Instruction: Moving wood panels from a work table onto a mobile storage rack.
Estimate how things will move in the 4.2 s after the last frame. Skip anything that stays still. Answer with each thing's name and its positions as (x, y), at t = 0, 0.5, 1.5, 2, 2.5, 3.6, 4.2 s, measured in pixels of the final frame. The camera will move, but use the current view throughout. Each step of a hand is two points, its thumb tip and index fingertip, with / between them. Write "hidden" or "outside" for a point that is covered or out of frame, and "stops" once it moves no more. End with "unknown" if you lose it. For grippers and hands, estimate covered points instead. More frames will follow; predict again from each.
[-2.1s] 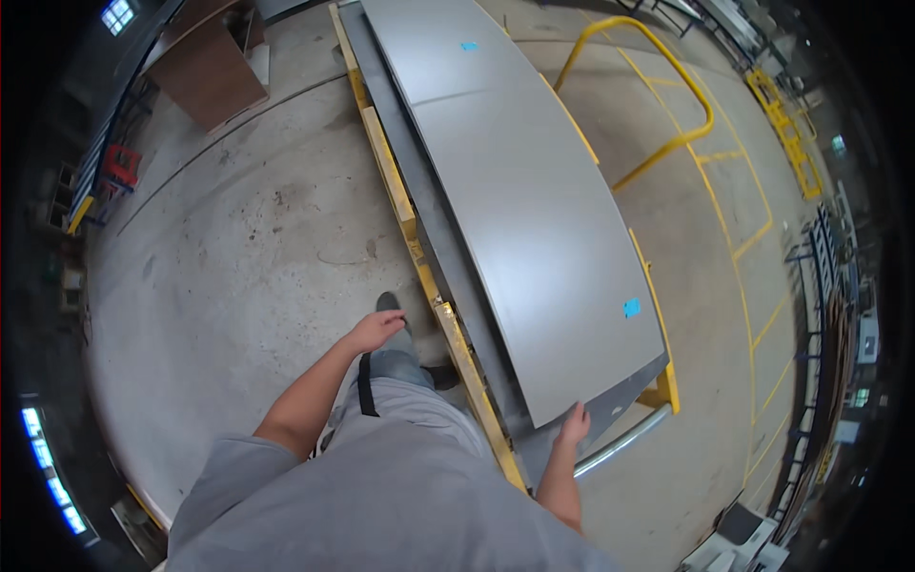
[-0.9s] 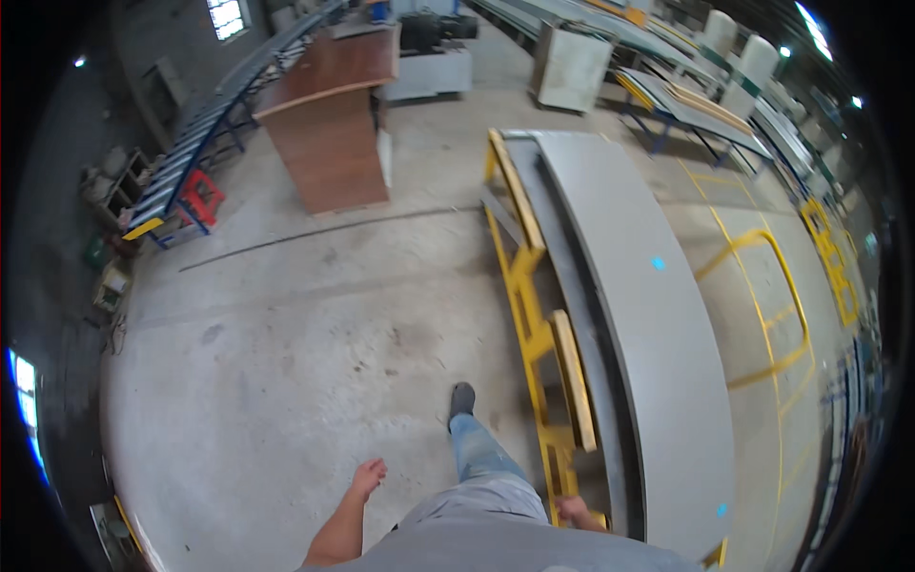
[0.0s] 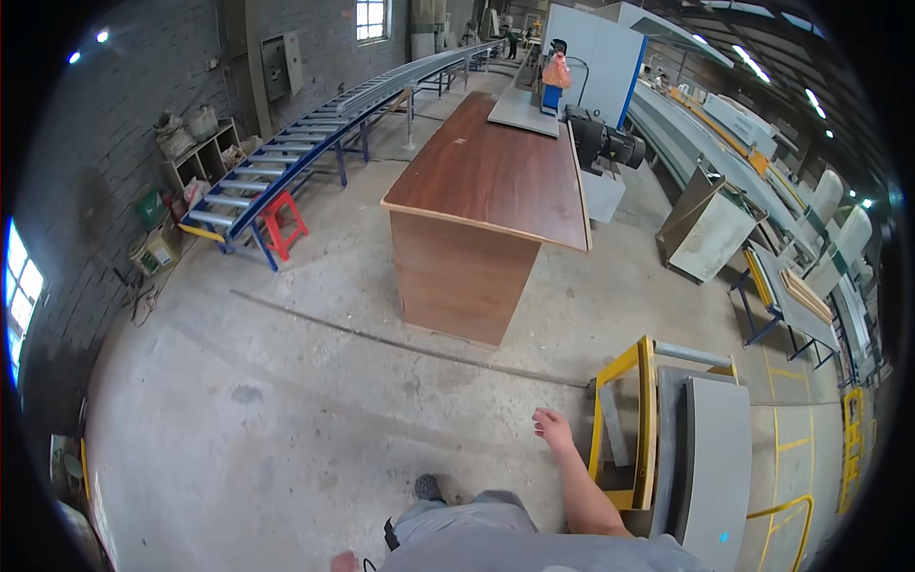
short grey wood panel with blue label: (525, 110) (525, 110) (525, 110) (522, 122) (509, 128) (490, 205) (489, 207)
left hand: (356, 546)/(352, 548) (391, 268)/(390, 257) (483, 153)/(475, 143) (485, 154)/(482, 145) (446, 184)/(447, 172) (422, 234)/(432, 247) (430, 228)/(438, 239)
right hand: (539, 414)/(537, 410) (553, 289)/(556, 285) (549, 171)/(567, 169) (557, 168)/(569, 167) (535, 200)/(549, 199) (508, 344)/(510, 353) (474, 369)/(471, 371)

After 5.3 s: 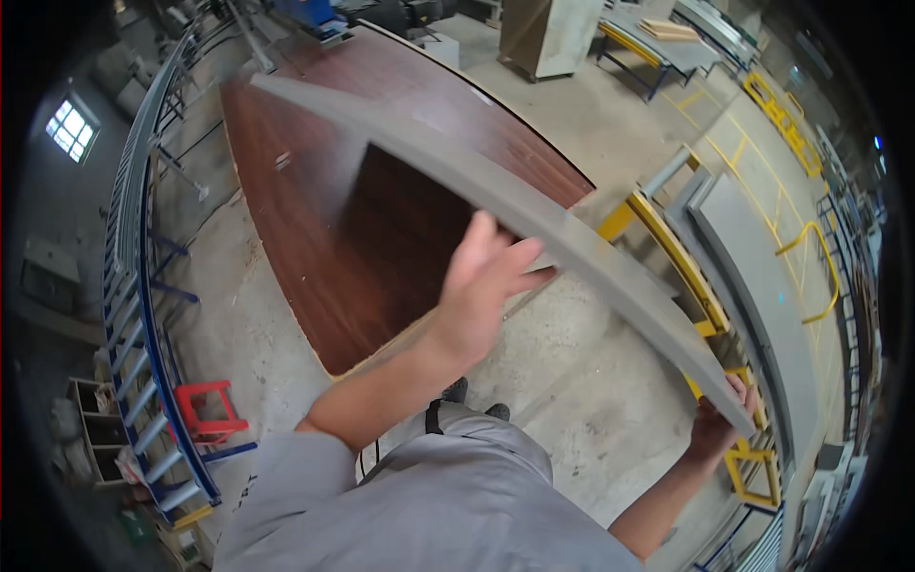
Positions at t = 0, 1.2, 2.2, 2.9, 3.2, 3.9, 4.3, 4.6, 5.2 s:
short grey wood panel with blue label: (522, 212) (536, 287) (689, 284) (760, 346) (782, 308) (800, 276) (793, 277) (783, 278) (778, 282)
left hand: (529, 241)/(529, 200) (401, 280)/(414, 261) (583, 288)/(612, 272) (727, 341)/(730, 339) (747, 317)/(747, 318) (760, 302)/(758, 300) (719, 343)/(710, 338) (707, 385)/(695, 379) (713, 379)/(702, 372)
right hand: (751, 390)/(732, 376) (666, 379)/(650, 376) (677, 483)/(664, 476) (725, 493)/(711, 499) (776, 445)/(765, 452) (809, 366)/(802, 375) (796, 340)/(790, 351) (789, 334)/(782, 344) (787, 336)/(782, 346)

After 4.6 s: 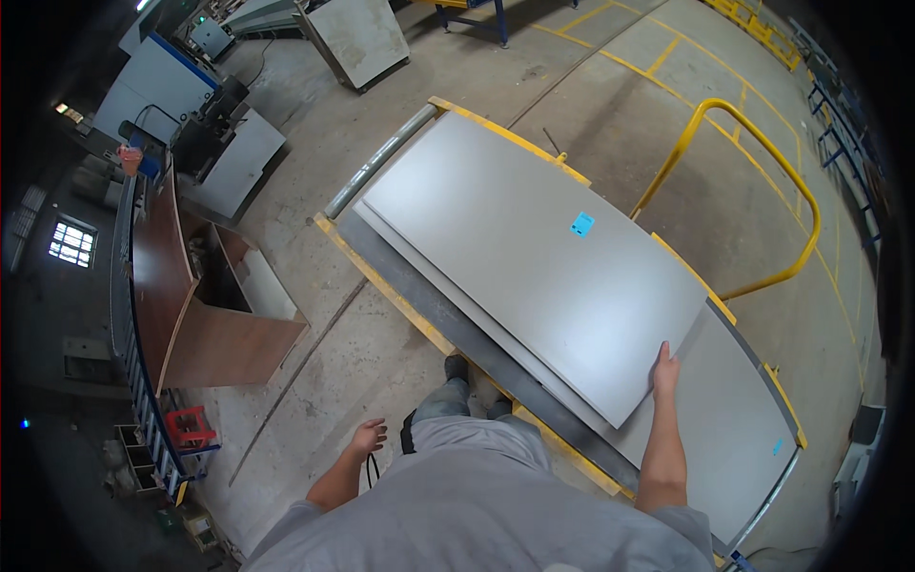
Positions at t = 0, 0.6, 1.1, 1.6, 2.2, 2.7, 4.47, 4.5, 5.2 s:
short grey wood panel with blue label: (526, 257) (539, 262) (543, 265) (408, 244) stops
left hand: (383, 430)/(383, 419) (375, 427)/(377, 414) (379, 430)/(379, 416) (382, 449)/(381, 435) (372, 536)/(372, 530) (345, 490)/(350, 484) (207, 437)/(211, 436) (203, 432)/(208, 432) (152, 319)/(150, 310)
right hand: (664, 340)/(660, 354) (657, 344)/(658, 358) (646, 350)/(672, 342) (628, 357)/(649, 348) (408, 397)/(416, 380) (385, 406)/(393, 398) (172, 360)/(168, 350) (172, 360)/(168, 350) (174, 362)/(176, 353)

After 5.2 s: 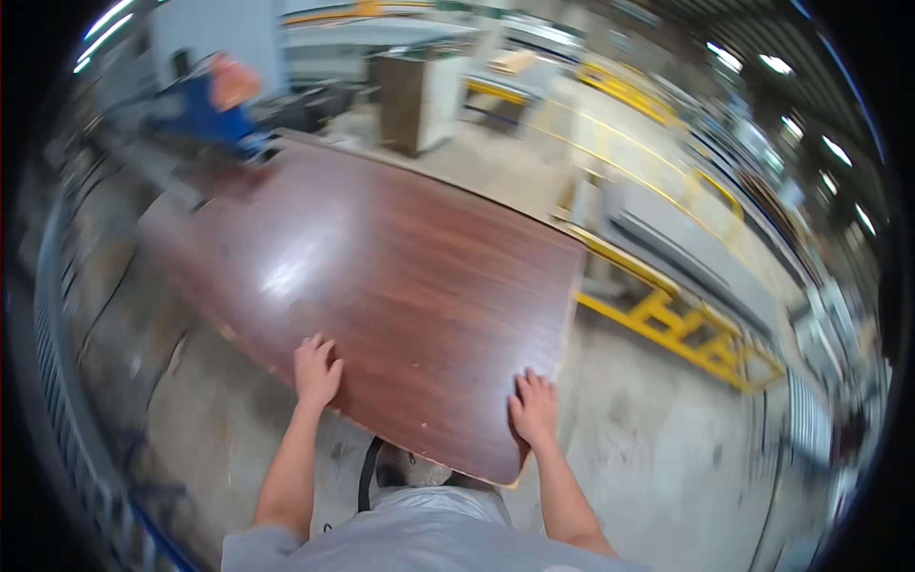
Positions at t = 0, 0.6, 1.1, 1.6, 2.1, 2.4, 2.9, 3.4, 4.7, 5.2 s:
right hand: (514, 398)/(523, 376) (509, 409)/(526, 392) (512, 414)/(520, 406) (507, 423)/(511, 422) (483, 427)/(502, 406) stops

